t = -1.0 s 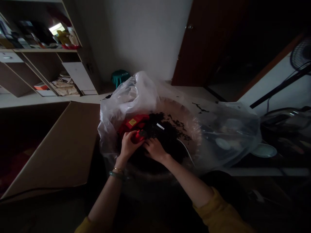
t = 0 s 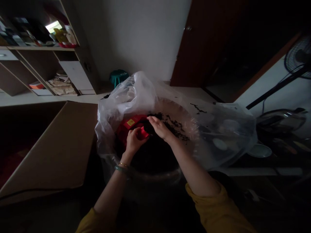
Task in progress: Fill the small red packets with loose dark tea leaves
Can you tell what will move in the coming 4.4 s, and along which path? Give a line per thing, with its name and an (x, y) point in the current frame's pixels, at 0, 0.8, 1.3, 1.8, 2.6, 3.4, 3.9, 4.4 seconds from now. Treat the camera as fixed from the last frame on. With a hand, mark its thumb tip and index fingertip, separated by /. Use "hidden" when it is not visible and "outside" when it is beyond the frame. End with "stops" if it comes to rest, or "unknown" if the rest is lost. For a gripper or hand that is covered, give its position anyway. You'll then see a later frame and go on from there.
small red tea packet with gold label: (142, 134) (139, 136) (145, 139) (143, 136) (143, 139) (139, 138) (138, 138) (135, 138)
left hand: (147, 138)/(141, 129) (145, 138)/(137, 129) (148, 142)/(144, 138) (148, 143)/(141, 130) (145, 143)/(144, 134) (143, 138)/(138, 131) (142, 137)/(138, 131) (140, 136)/(134, 131)
right hand: (147, 118)/(144, 120) (147, 132)/(146, 126) (149, 131)/(148, 128) (145, 133)/(145, 129) (143, 138)/(143, 140) unknown

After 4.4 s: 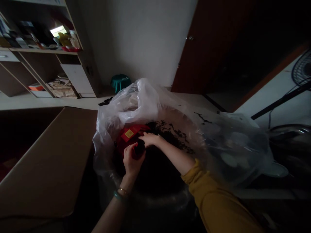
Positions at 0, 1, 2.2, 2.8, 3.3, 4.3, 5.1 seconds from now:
small red tea packet with gold label: (137, 151) (140, 154) (146, 152) (146, 153) (147, 152) (154, 156) (154, 158)
left hand: (143, 150)/(136, 144) (145, 152)/(140, 145) (150, 153)/(147, 143) (148, 154)/(144, 141) (148, 156)/(147, 142) (163, 164)/(157, 154) (159, 168)/(156, 153)
right hand: (142, 150)/(140, 140) (154, 161)/(152, 158) (151, 152)/(147, 147) (151, 160)/(150, 157) (149, 158)/(149, 155) (159, 152)/(158, 154) (161, 158)/(156, 149)

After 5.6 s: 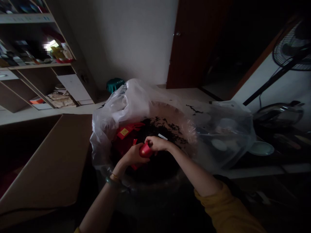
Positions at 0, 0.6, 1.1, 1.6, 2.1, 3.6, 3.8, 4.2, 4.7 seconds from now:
small red tea packet with gold label: (145, 151) (145, 149) (143, 145) (139, 146) (139, 147) (144, 151) stops
left hand: (148, 160)/(146, 148) (150, 157)/(145, 146) (150, 148)/(143, 139) (146, 146)/(138, 139) (147, 150)/(141, 142) (146, 139)/(144, 139) (146, 138)/(144, 140) (150, 144)/(146, 143) (151, 144)/(147, 144)
right hand: (149, 151)/(144, 146) (149, 145)/(145, 141) (144, 140)/(141, 137) (150, 137)/(149, 130) (143, 151)/(144, 148) (146, 137)/(148, 139) (147, 137)/(147, 139) (162, 137)/(161, 131) (165, 145)/(164, 139)

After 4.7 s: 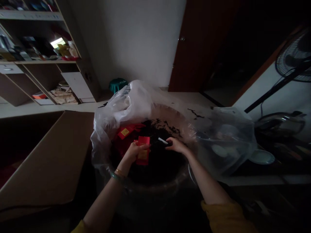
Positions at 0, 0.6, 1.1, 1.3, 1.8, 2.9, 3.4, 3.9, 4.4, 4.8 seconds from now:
small red tea packet with gold label: (143, 151) (149, 154) (149, 154) (149, 154) (148, 154) (147, 154) (147, 155) (145, 148) (144, 151) (134, 141)
black and white corded hand sealer: (164, 143) (151, 139) (153, 139) (154, 141) (153, 140) (167, 142) stops
left hand: (151, 145)/(147, 145) (158, 149)/(154, 147) (158, 149)/(154, 147) (157, 149)/(153, 147) (157, 149)/(153, 147) (149, 137)/(148, 143) (147, 138)/(151, 140) (146, 142)/(146, 138) (147, 142)/(146, 139) (129, 131)/(129, 133)
right hand: (165, 148)/(165, 141) (153, 145)/(151, 138) (155, 145)/(153, 138) (156, 146)/(155, 139) (155, 145)/(153, 139) (166, 145)/(167, 139) (152, 140)/(153, 143) (151, 143)/(151, 142) (151, 145)/(152, 139) (155, 140)/(156, 136)

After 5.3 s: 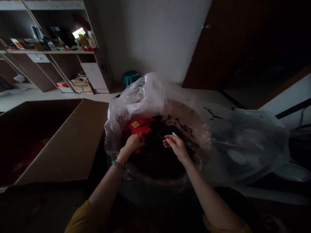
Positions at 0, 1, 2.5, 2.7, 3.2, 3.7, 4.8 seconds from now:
small red tea packet with gold label: hidden hidden hidden hidden hidden (137, 138) (155, 144)
left hand: (143, 142)/(143, 142) (139, 147)/(135, 129) (128, 132)/(128, 121) (128, 131)/(127, 121) (130, 141)/(128, 128) (139, 146)/(138, 139) (153, 142)/(154, 141)
right hand: (166, 139)/(165, 138) (143, 159)/(141, 160) (128, 160)/(124, 152) (142, 154)/(140, 151) (135, 152)/(134, 144) (152, 162)/(148, 152) (161, 140)/(158, 131)

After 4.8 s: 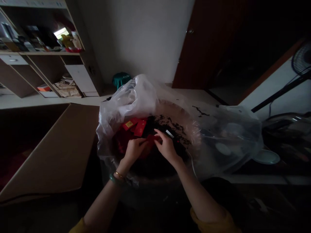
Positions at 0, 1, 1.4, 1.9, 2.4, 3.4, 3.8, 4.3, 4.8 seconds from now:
small red tea packet with gold label: (149, 144) (153, 141) (154, 144) (153, 144) (148, 144) (139, 141) (148, 140) (149, 139) (151, 142)
left hand: (147, 142)/(148, 141) (147, 142)/(148, 141) (150, 145)/(150, 138) (151, 149)/(154, 136) (146, 149)/(148, 139) (141, 146)/(140, 136) (149, 146)/(148, 135) (151, 144)/(149, 134) (153, 147)/(152, 137)
right hand: (154, 140)/(151, 131) (154, 143)/(155, 142) (156, 142)/(153, 142) (156, 141)/(151, 139) (161, 136)/(149, 142) (158, 147)/(153, 141) (157, 140)/(151, 134) (157, 139)/(155, 134) (154, 142)/(153, 141)

